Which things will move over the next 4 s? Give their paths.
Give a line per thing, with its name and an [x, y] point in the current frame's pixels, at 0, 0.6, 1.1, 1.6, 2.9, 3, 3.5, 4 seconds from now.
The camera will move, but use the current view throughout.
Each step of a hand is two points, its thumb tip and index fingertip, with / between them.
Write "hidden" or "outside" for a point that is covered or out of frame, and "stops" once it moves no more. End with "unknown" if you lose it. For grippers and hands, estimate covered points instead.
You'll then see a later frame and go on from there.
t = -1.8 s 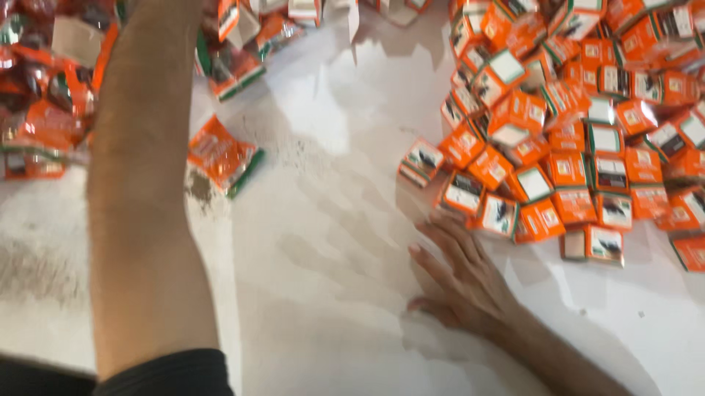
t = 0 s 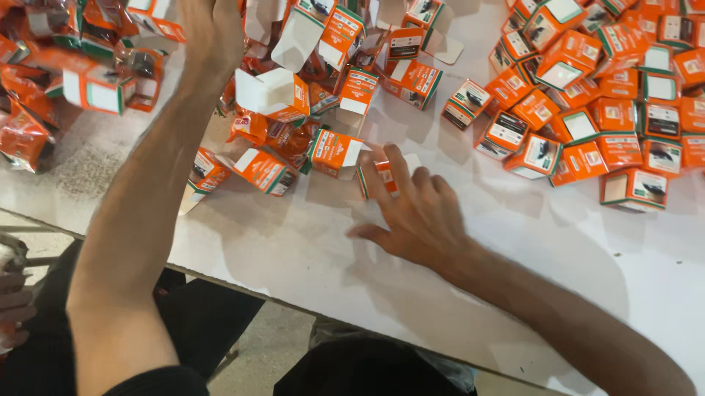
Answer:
small orange carton: [380, 178] [443, 222] [441, 204] [444, 209] [437, 215] [437, 214] [441, 216] [444, 224]
orange and green plastic packet: hidden [312, 97] [256, 53] [392, 197] [418, 204] [421, 205] [439, 217] hidden
left hand: outside [287, 155]/[308, 120] [264, 81]/[253, 32] [379, 234]/[411, 201] [433, 205]/[438, 196] [430, 214]/[439, 197] [432, 206]/[428, 194] [431, 235]/[439, 220]
right hand: [359, 224]/[379, 164] [422, 228]/[437, 205] [425, 226]/[445, 166] [433, 240]/[449, 200] [437, 243]/[449, 206] [442, 242]/[446, 208] [443, 243]/[450, 222] [440, 242]/[460, 216]

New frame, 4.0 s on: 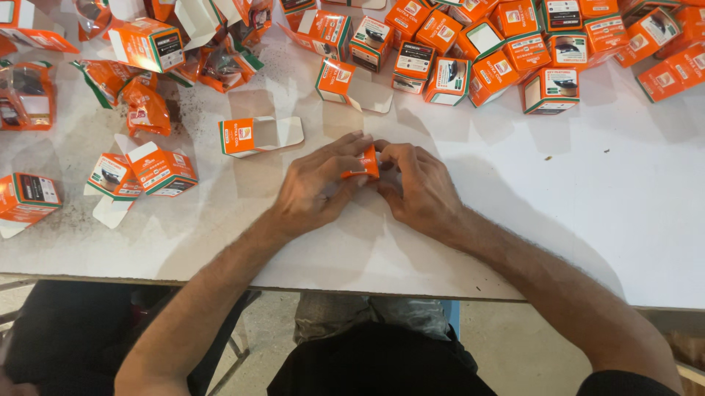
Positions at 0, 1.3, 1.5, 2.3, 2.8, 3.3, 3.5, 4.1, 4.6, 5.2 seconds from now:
small orange carton: [362, 164] outside stops
small orange carton: [337, 81] [362, 160] [366, 156] [372, 157] [363, 154] [363, 148] [365, 150] [368, 152] [370, 151] outside
small orange carton: [241, 136] [241, 136] [241, 136] [241, 136] [241, 136] [241, 136] [241, 136] [241, 136] [241, 136] [357, 137]
orange and green plastic packet: [228, 66] [235, 59] [246, 63] [367, 163] [355, 158] [335, 154] [339, 160] hidden hidden hidden
left hand: [363, 181]/[364, 163] [255, 81]/[241, 41] [258, 73]/[255, 43] [369, 161]/[369, 147] [363, 141]/[356, 132] [365, 148]/[353, 125] [349, 140]/[354, 147] [369, 174]/[368, 145] [352, 180]/[370, 162] [328, 181]/[324, 159]
right hand: [379, 188]/[387, 155] [364, 185]/[375, 130] [364, 185]/[374, 135] [367, 188]/[380, 140] [373, 179]/[383, 134] [383, 176]/[368, 136] [381, 176]/[369, 139] [382, 170]/[391, 138] [378, 174]/[377, 136] [353, 171]/[361, 124]

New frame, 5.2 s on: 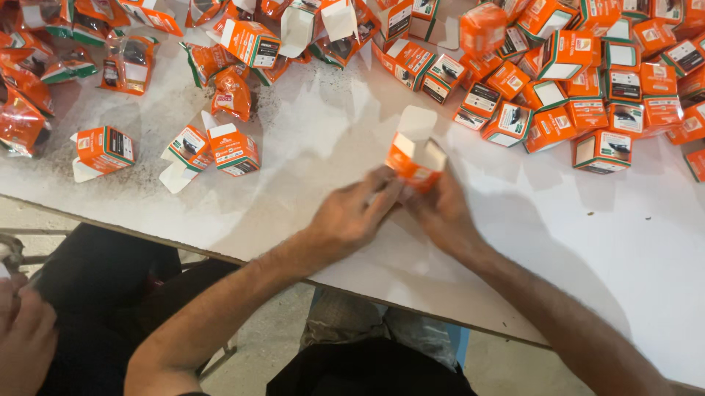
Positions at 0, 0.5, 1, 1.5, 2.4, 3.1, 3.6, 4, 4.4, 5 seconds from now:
small orange carton: [415, 161] [410, 179] [421, 185] [413, 178] [411, 175] [426, 175] [434, 183] [436, 164] [566, 54] [566, 54]
small orange carton: [407, 62] [407, 62] [407, 62] [407, 62] [407, 62] [407, 62] [407, 62] [407, 62] [412, 74] [418, 167]
orange and green plastic packet: [231, 93] [279, 85] [418, 184] [410, 172] [408, 177] hidden hidden hidden hidden hidden
orange and green plastic packet: hidden hidden [349, 46] [349, 46] [349, 46] [349, 46] [349, 46] [349, 46] [349, 46] [376, 44]
left hand: [375, 195]/[377, 174] [276, 98]/[271, 70] [405, 199]/[420, 176] [402, 168]/[395, 144] [400, 169]/[409, 157] [409, 180]/[412, 170] [409, 191]/[408, 181] [400, 166]/[410, 146] [410, 88]/[420, 65] [361, 69]/[365, 41]
right hand: [402, 191]/[416, 150] [404, 199]/[422, 157] [409, 201]/[422, 169] [403, 203]/[421, 159] [406, 202]/[416, 178] [414, 196]/[428, 166] [415, 198]/[422, 169] [430, 175]/[436, 156] [442, 166]/[434, 137] [409, 188]/[420, 148]

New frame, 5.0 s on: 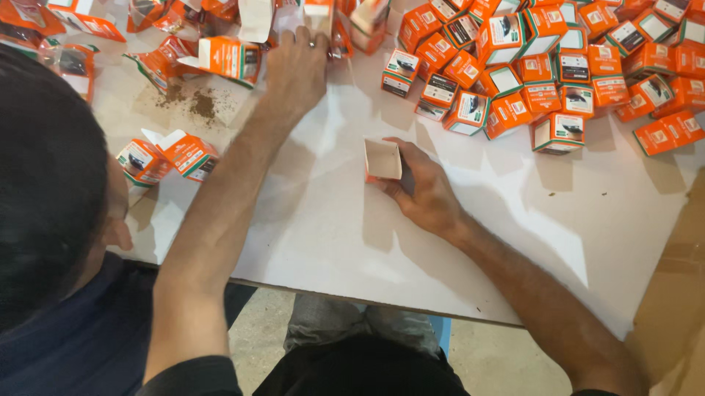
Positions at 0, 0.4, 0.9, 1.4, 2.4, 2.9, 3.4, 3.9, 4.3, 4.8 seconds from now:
small orange carton: hidden [318, 52] [318, 52] [318, 52] [318, 52] [318, 52] [360, 130] [379, 159] [399, 163] [390, 160]
orange and green plastic packet: [331, 38] [304, 84] [390, 174] [384, 161] hidden hidden hidden hidden hidden hidden
orange and green plastic packet: hidden [237, 60] [237, 60] [237, 60] [237, 60] [237, 60] [237, 60] [282, 42] [377, 157] [392, 166]
left hand: [320, 65]/[321, 35] [322, 112]/[304, 87] [377, 193]/[383, 167] [379, 151]/[374, 127] [380, 186]/[386, 161] [370, 187]/[373, 171] [354, 127]/[355, 106] [293, 43]/outside [362, 167]/[369, 146] [379, 157]/[377, 137]
right hand: [376, 183]/[384, 142] [382, 188]/[392, 147] [385, 186]/[389, 147] [382, 188]/[397, 145] [387, 184]/[409, 156] [390, 184]/[391, 169] [388, 173]/[425, 106] [372, 184]/[380, 146] [382, 188]/[390, 153] [384, 187]/[395, 145]

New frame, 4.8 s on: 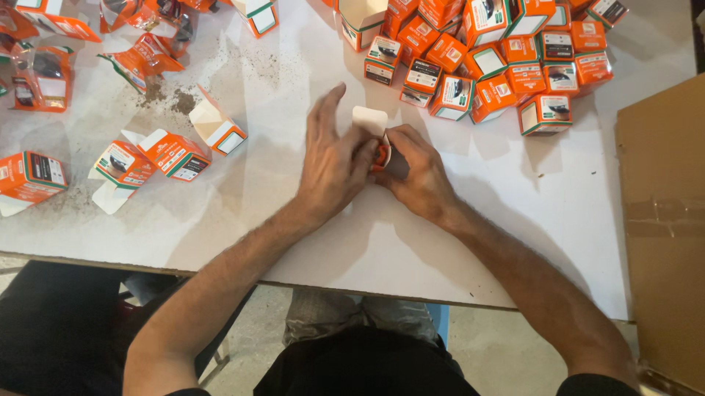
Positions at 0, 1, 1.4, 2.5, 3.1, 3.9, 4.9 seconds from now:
small orange carton: [374, 148] [372, 154] [373, 154] [459, 45] stops
small orange carton: [219, 126] [219, 126] [219, 126] [346, 152] [362, 153] [351, 150] [351, 156]
orange and green plastic packet: [141, 61] [141, 61] [141, 61] [160, 49] [341, 160] [350, 150] hidden
left hand: [366, 147]/[363, 126] [362, 169]/[371, 148] [363, 177]/[371, 158] [171, 79]/[143, 28] [334, 175]/[336, 159] [346, 141]/[339, 142] [352, 172]/[349, 155]
right hand: [374, 177]/[381, 133] [374, 175]/[390, 143] [372, 175]/[385, 146] [345, 182]/[358, 132] [357, 181]/[360, 143] [354, 178]/[366, 134] [361, 177]/[377, 147]

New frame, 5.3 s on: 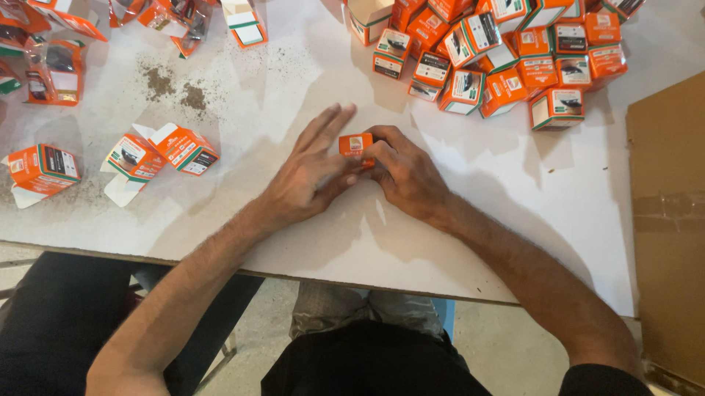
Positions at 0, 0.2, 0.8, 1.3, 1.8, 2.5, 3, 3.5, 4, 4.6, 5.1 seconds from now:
small orange carton: [356, 148] outside hidden hidden hidden hidden hidden hidden hidden hidden hidden
small orange carton: [369, 17] [369, 17] [387, 111] [376, 135] [376, 139] [367, 140] [369, 142] [366, 141] outside stops
small orange carton: [245, 22] [245, 22] [245, 22] [245, 22] [245, 22] [245, 22] [245, 22] [245, 22] [218, 14] [330, 106] [375, 144]
orange and green plastic packet: hidden hidden hidden [325, 58] [373, 134] [361, 136] hidden hidden hidden hidden hidden
orange and green plastic packet: [176, 22] [176, 22] [176, 22] [176, 22] [176, 22] [176, 22] [176, 22] [176, 22] [176, 22] [209, 57] [358, 135]
left hand: [349, 176]/[356, 156] [344, 108]/[343, 68] [342, 28]/[340, 9] [327, 64]/[328, 38] [368, 158]/[373, 127] [357, 132]/[365, 128] [363, 157]/[368, 134] [365, 168]/[367, 150] [251, 43]/[241, 23] [211, 73]/[215, 47] [360, 158]/[365, 147]
right hand: [368, 167]/[366, 150] [403, 99]/[457, 39] [375, 141]/[393, 98] [375, 160]/[385, 118] [374, 165]/[383, 121] [373, 164]/[374, 131] [373, 160]/[390, 136] [373, 162]/[381, 148] [344, 118]/[366, 46] [331, 131]/[353, 87] [365, 165]/[369, 124]

